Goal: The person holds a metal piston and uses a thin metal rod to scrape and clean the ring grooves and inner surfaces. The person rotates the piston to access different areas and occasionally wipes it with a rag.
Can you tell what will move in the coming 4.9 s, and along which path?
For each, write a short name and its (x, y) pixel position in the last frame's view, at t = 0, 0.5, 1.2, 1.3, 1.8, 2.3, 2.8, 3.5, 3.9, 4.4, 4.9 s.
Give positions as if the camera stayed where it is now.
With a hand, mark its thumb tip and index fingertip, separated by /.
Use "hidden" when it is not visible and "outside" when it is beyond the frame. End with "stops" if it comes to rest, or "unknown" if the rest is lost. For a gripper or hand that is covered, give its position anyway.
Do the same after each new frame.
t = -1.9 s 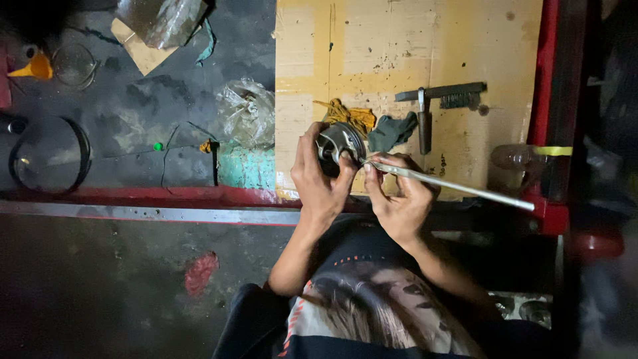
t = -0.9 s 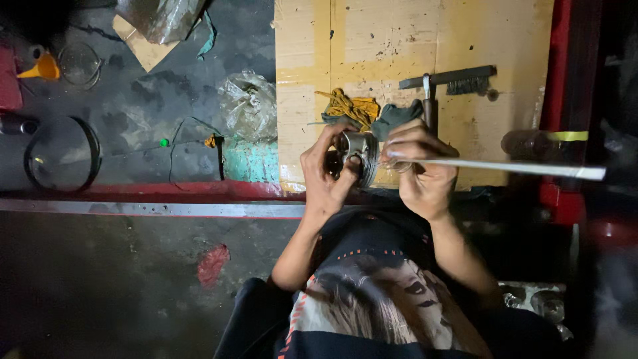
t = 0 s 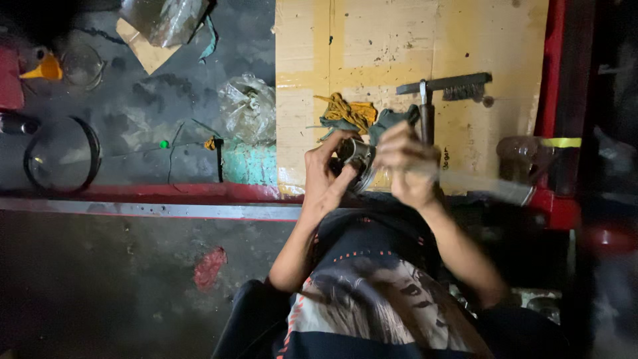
metal piston: (356, 163) (354, 155) (353, 156) (357, 157) (353, 158) (352, 154) (357, 159) (356, 163) (357, 162) (355, 157) (364, 148)
thin metal rod: (454, 179) (437, 190) (432, 186) (441, 169) (437, 197) (467, 176) (509, 147) (453, 223) (460, 164) (452, 169) (488, 120)
left hand: (359, 166)/(355, 139) (358, 162)/(353, 136) (358, 159)/(353, 135) (357, 156)/(355, 135) (357, 160)/(355, 139) (354, 158)/(352, 136) (355, 165)/(354, 135) (358, 171)/(356, 142) (357, 168)/(358, 141) (359, 165)/(361, 140) (367, 159)/(358, 126)
right hand: (384, 155)/(379, 166) (378, 166)/(374, 171) (381, 158)/(378, 168) (387, 152)/(383, 162) (380, 164)/(376, 169) (395, 150)/(385, 169) (410, 148)/(408, 147) (377, 181)/(379, 185) (391, 150)/(385, 164) (383, 164)/(379, 167) (418, 132)/(423, 121)

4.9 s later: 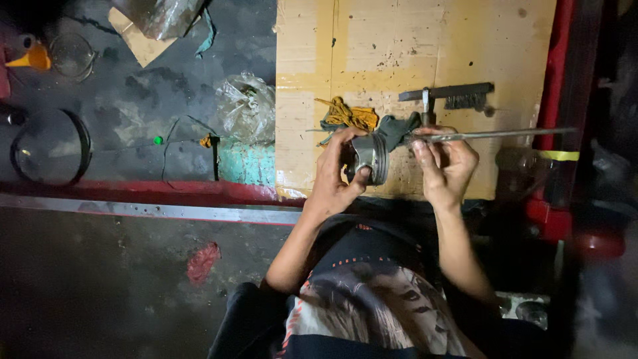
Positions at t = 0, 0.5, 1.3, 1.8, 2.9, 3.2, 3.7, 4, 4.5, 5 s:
metal piston: (366, 158) (364, 150) (354, 147) (352, 153) (374, 157) (371, 159) (366, 159) (359, 160) stops
thin metal rod: (490, 134) (477, 205) (450, 166) (450, 144) (531, 165) (506, 184) (481, 211) (467, 211) (478, 170) (466, 184)
left hand: (368, 168)/(360, 134) (367, 165)/(347, 127) (356, 159)/(328, 122) (353, 165)/(330, 126) (376, 175)/(360, 133) (372, 178)/(353, 139) (364, 173)/(350, 142) (360, 170)/(348, 141) (354, 163)/(350, 134) (356, 161)/(345, 137)
right hand: (419, 142)/(425, 130) (398, 171)/(410, 160) (380, 152)/(385, 146) (377, 151)/(381, 146) (434, 162)/(439, 150) (415, 170)/(419, 161) (397, 182)/(405, 169) (390, 176)/(396, 166) (392, 169)/(396, 158) (387, 173)/(391, 164)

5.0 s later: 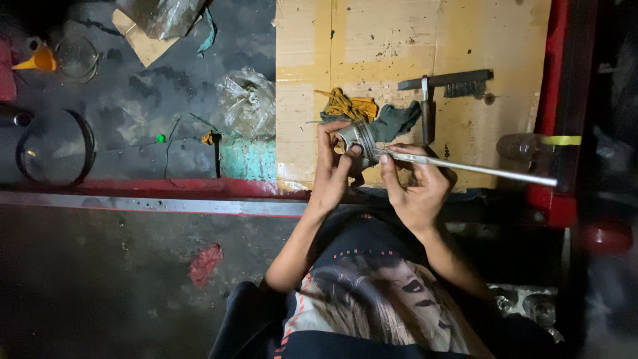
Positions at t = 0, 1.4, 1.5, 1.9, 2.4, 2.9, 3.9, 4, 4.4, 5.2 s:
thin metal rod: (467, 168) (456, 182) (457, 175) (522, 148) (469, 161) (453, 155) (469, 160) (462, 163) (447, 175) (451, 171)
left hand: (356, 148)/(345, 125) (363, 157)/(352, 126) (367, 158)/(357, 127) (361, 152)/(357, 125) (366, 151)/(362, 121) (359, 152)/(346, 119) (365, 169)/(354, 129) (364, 165)/(348, 124) (356, 163)/(335, 125) (365, 169)/(343, 132)
right hand: (387, 159)/(392, 150) (387, 156)/(387, 148) (391, 154)/(392, 147) (434, 132)/(437, 126) (396, 145)/(399, 136) (380, 151)/(381, 147) (392, 147)/(397, 135) (387, 147)/(393, 138) (382, 152)/(385, 144) (387, 152)/(390, 143)

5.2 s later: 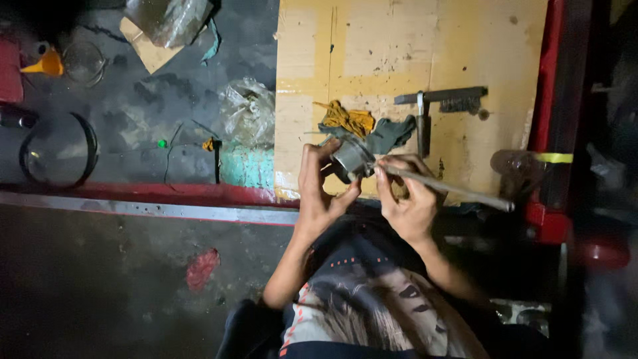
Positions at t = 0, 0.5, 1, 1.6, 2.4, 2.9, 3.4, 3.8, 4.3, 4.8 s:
metal piston: (352, 160) (360, 171) (350, 159) (350, 158) (355, 166) (337, 151) (350, 147) stops
thin metal rod: (443, 186) (439, 149) (514, 112) (452, 222) (432, 197) (402, 185) (406, 170) (405, 154) (408, 150) (407, 158)
left hand: (359, 181)/(339, 144) (368, 192)/(354, 151) (355, 178)/(337, 138) (356, 180)/(337, 140) (360, 187)/(341, 150) (344, 167)/(322, 135) (354, 161)/(338, 134) (352, 164)/(343, 134) stops
right hand: (380, 165)/(384, 157) (384, 159)/(386, 152) (420, 139)/(419, 127) (379, 175)/(389, 168) (373, 169)/(377, 160) (355, 162)/(359, 155) (367, 157)/(369, 151) (367, 146)/(370, 140) stops

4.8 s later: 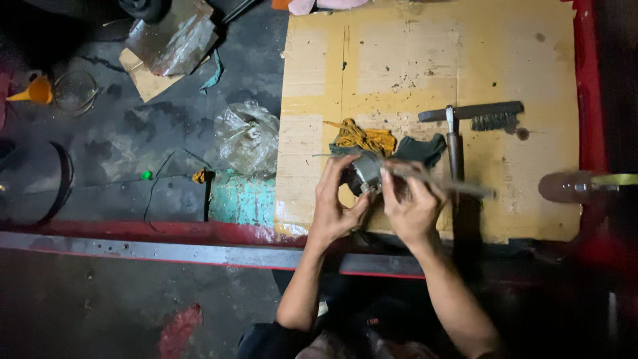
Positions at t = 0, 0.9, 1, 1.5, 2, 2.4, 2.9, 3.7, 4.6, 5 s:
metal piston: (366, 173) (411, 199) (412, 189) (422, 178) (422, 182) (400, 159) (405, 167) (399, 168) (388, 165) (387, 167)
thin metal rod: (439, 182) (563, 209) outside (618, 217) (587, 185) (547, 216) (553, 194) (545, 183) (571, 158) (598, 180)
left hand: (365, 191)/(355, 155) (402, 228)/(397, 174) (401, 223)/(399, 166) (420, 212)/(408, 155) (409, 211)/(410, 159) (386, 194)/(387, 136) (381, 201)/(394, 142) (381, 201)/(390, 143) (374, 177)/(375, 131) (359, 162)/(397, 136)
right hand: (388, 172)/(389, 166) (447, 177)/(451, 173) (493, 152)/(501, 141) (471, 197)/(480, 182) (454, 177)/(462, 169) (436, 176)/(444, 168) (438, 172)/(445, 161) (430, 169)/(437, 160) (448, 169)/(455, 154) (462, 171)/(474, 156)

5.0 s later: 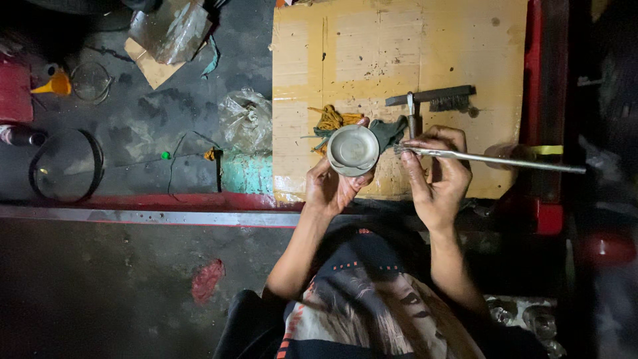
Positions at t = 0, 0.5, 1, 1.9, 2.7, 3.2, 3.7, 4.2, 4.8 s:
metal piston: (353, 151) (359, 160) (358, 173) (354, 176) (366, 180) (360, 174) (354, 173) (360, 180) (353, 168)
thin metal rod: (490, 160) (487, 166) (461, 169) (449, 195) (451, 175) (481, 182) (469, 183) (463, 178) (407, 202)
left hand: (330, 148)/(362, 125) (341, 146)/(372, 126) (333, 148)/(359, 149) (333, 151)/(363, 153) (343, 157)/(364, 157) (339, 154)/(366, 150) (335, 153)/(364, 153) (340, 160)/(358, 158) (328, 154)/(356, 143)
right hand: (404, 153)/(411, 143) (406, 160)/(410, 149) (387, 164)/(392, 155) (382, 167)/(388, 159) (388, 157)/(393, 150) (396, 173)/(400, 161) (390, 174)/(395, 164) (385, 172)/(390, 162) (362, 181)/(365, 174)

